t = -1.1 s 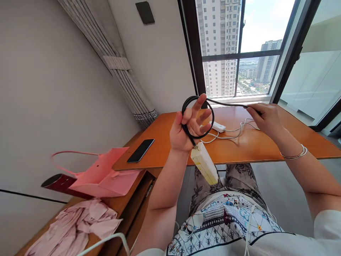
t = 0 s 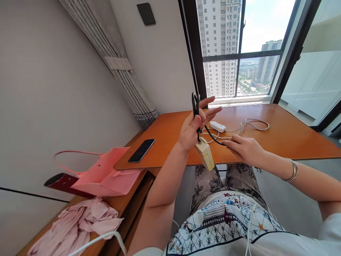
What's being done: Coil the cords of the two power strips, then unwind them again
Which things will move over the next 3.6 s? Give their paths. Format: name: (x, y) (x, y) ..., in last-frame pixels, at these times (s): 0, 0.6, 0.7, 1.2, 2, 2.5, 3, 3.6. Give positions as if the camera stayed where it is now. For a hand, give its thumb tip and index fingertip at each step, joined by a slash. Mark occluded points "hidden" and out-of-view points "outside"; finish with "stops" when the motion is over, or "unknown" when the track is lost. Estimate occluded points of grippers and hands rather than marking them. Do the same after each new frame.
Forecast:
yellowed power strip with black cord: (205, 153) (214, 167) (213, 167) (212, 160) (215, 165) (210, 160) (214, 159) (214, 160)
left hand: (198, 108)/(200, 121) (218, 114)/(220, 131) (217, 117)/(218, 131) (223, 115)/(219, 131) (205, 110)/(206, 127) (214, 119)/(210, 132) (215, 121)/(214, 134) (218, 129)/(223, 130)
right hand: (229, 146)/(221, 143) (218, 120)/(214, 108) (217, 120)/(217, 114) (219, 119)/(220, 124) (229, 127)/(225, 129) (226, 129)/(225, 126) (230, 126)/(231, 123) (232, 127)/(230, 125)

